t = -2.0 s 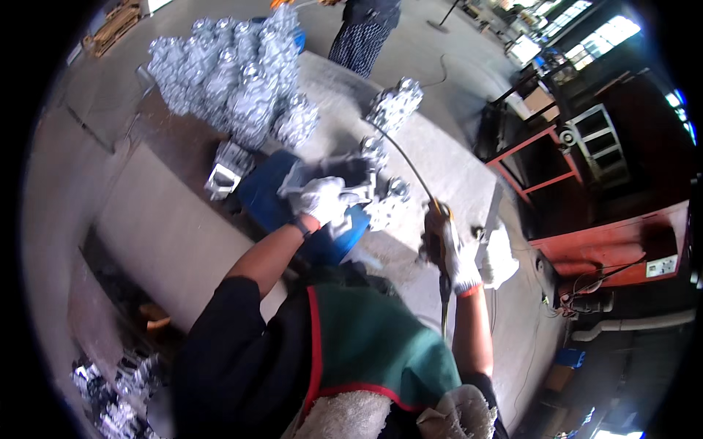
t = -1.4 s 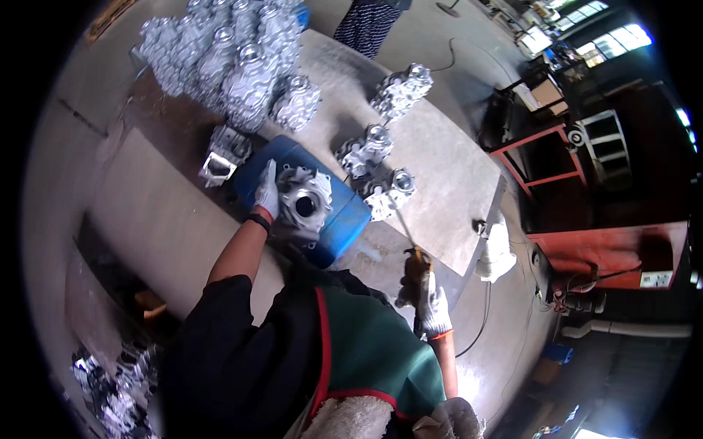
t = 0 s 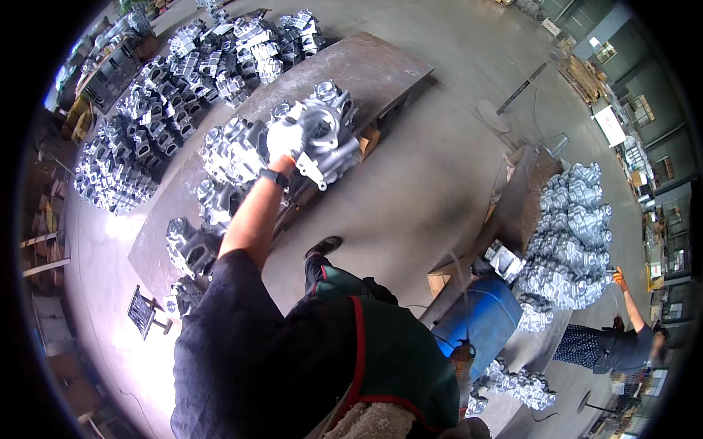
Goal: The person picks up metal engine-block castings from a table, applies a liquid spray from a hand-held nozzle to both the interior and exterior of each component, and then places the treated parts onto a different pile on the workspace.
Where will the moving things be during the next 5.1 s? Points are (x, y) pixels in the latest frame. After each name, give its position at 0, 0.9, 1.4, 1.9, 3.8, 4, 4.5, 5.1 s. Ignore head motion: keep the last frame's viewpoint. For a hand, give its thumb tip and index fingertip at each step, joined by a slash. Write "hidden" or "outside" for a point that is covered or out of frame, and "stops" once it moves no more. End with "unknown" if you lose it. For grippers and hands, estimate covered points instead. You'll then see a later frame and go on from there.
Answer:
silver engine-block casting: (319, 140) (284, 134) (305, 139) hidden hidden hidden hidden hidden
silver engine-block casting: (468, 397) (468, 397) (468, 397) (468, 397) (474, 399) (476, 381) (479, 349) (476, 366)
orange spray gun with long nozzle: (462, 358) (413, 332) (396, 356) (399, 424) (306, 395) (339, 433) outside (417, 432)
left hand: (308, 117)/(305, 119) (259, 108)/(257, 114) (327, 124)/(322, 121) (467, 282)/(473, 273) (485, 390)/(489, 387) (492, 378)/(493, 378) (499, 344)/(499, 345) (496, 358)/(505, 348)
right hand: (469, 348)/(464, 347) (431, 328)/(415, 321) (410, 367)/(399, 348) (402, 432)/(394, 413) (308, 404)/(309, 388) outside/(344, 426) outside outside/(395, 434)

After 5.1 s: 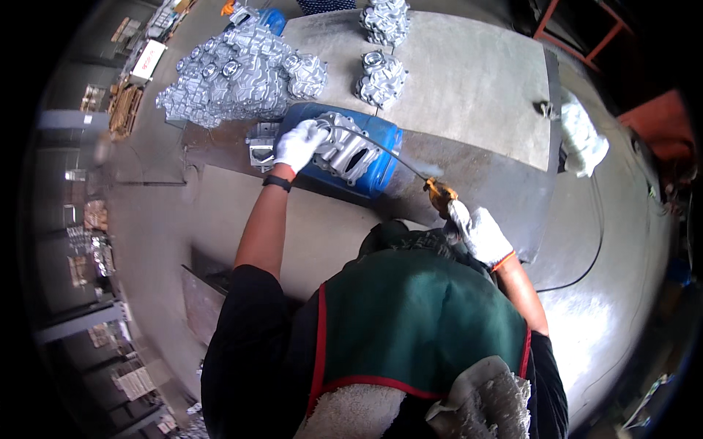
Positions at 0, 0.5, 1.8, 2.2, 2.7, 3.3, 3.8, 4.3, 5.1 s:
silver engine-block casting: (343, 148) (348, 145) hidden (357, 149) stops
orange spray gun with long nozzle: (443, 201) (457, 218) (438, 207) (444, 206) (440, 211) (438, 232) (434, 229) (434, 227) (436, 198)
left hand: (321, 132)/(311, 121) (336, 136)/(323, 130) unknown
right hand: (452, 206)/(456, 227) (465, 211)/(450, 239) (448, 197)/(434, 211) (454, 198)/(436, 215) (451, 204)/(434, 223) (448, 224)/(433, 236) (444, 219)/(431, 237) (443, 217)/(429, 235) (442, 194)/(436, 220)

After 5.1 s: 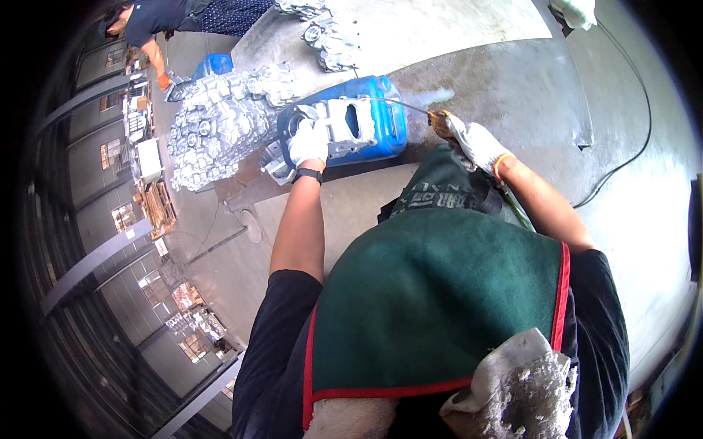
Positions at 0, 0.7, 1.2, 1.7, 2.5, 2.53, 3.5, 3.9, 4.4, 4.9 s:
orange spray gun with long nozzle: (446, 126) (460, 134) (468, 140) (459, 135) (458, 149) (458, 149) (460, 148) (462, 160) (463, 154) (449, 154)
left hand: (322, 121)/(310, 127) (323, 108)/(313, 116) (327, 146)/(317, 135) (328, 142)/(315, 133) (328, 144)/(314, 133) (328, 145)/(314, 133) (321, 151)/(316, 136) stops
right hand: (448, 119)/(460, 149) (467, 126)/(463, 156) (477, 127)/(471, 158) (461, 129)/(469, 160) (465, 134)/(465, 164) (464, 134)/(464, 165) (466, 136)/(466, 166) (469, 146)/(469, 173) (466, 142)/(467, 174) (459, 135)/(462, 167)

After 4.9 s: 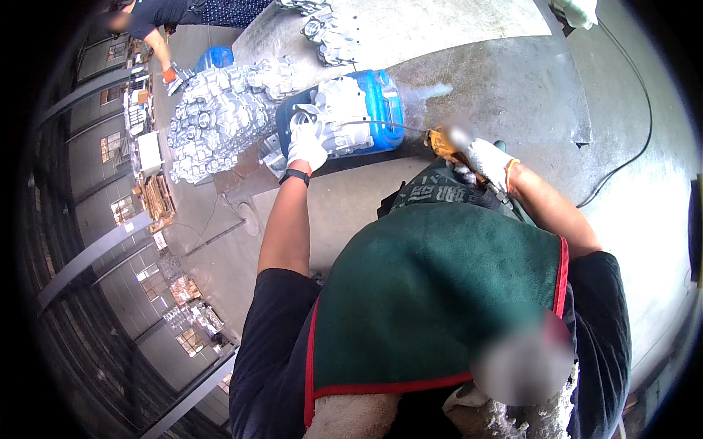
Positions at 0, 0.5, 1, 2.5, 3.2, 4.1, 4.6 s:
orange spray gun with long nozzle: (444, 146) (438, 143) (440, 135) (437, 135) (438, 132) (445, 130) (443, 130)
left hand: (317, 145)/(310, 129) (315, 145)/(310, 130) (320, 155)/(309, 129) (323, 153)/(309, 127) (322, 150)/(310, 126) (322, 158)/(312, 134) (324, 158)/(313, 132)
right hand: (453, 127)/(456, 159) (449, 129)/(450, 160) (450, 119)/(436, 141) (442, 121)/(433, 147) (442, 120)/(443, 151) (452, 117)/(447, 144) (449, 117)/(447, 144)

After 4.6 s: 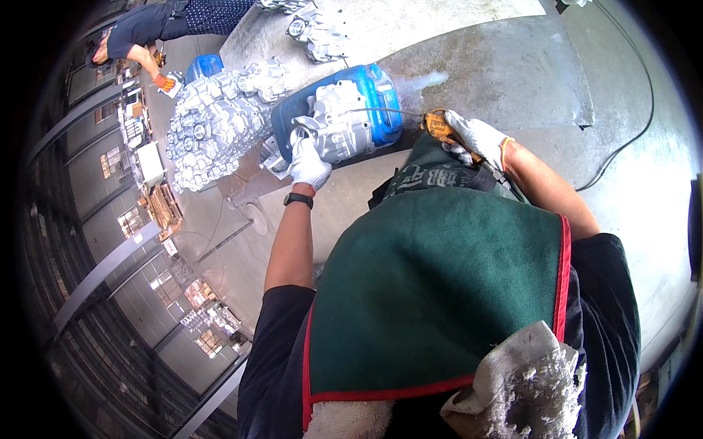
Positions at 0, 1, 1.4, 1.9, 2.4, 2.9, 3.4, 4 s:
right hand: (445, 113)/(446, 141) (443, 117)/(443, 146) (441, 117)/(440, 145) (453, 111)/(447, 136) (435, 117)/(442, 149) (441, 113)/(434, 137) (444, 115)/(439, 139) (447, 129)/(465, 151)

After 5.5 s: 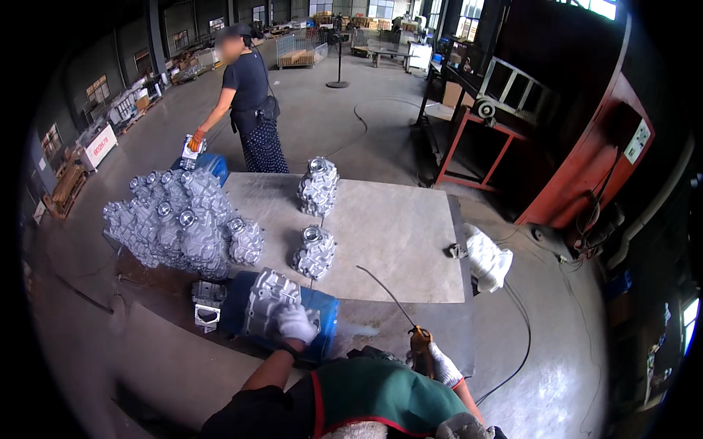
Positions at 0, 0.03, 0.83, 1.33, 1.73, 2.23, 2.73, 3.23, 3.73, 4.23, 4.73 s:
silver engine-block casting: (275, 305) (278, 307) (301, 310) (283, 303) stops
orange spray gun with long nozzle: (421, 346) (420, 345) (382, 306) (424, 332) (408, 332) (409, 326) (418, 340) (415, 341) (411, 342) (416, 356) (410, 357)
left hand: (313, 317)/(301, 310) (317, 321)/(306, 313) (281, 305)/(274, 310) (250, 296)/(254, 317) (246, 301)/(252, 322) (247, 299)/(251, 319) stops
right hand: (433, 342)/(411, 345) (433, 341)/(412, 344) (380, 305)/(386, 319) (429, 314)/(412, 335) (415, 316)/(398, 334) (413, 308)/(398, 327) (424, 321)/(410, 341) (421, 328)/(408, 346) (417, 331)/(406, 349) (421, 342)/(407, 355) (416, 344)/(406, 357)

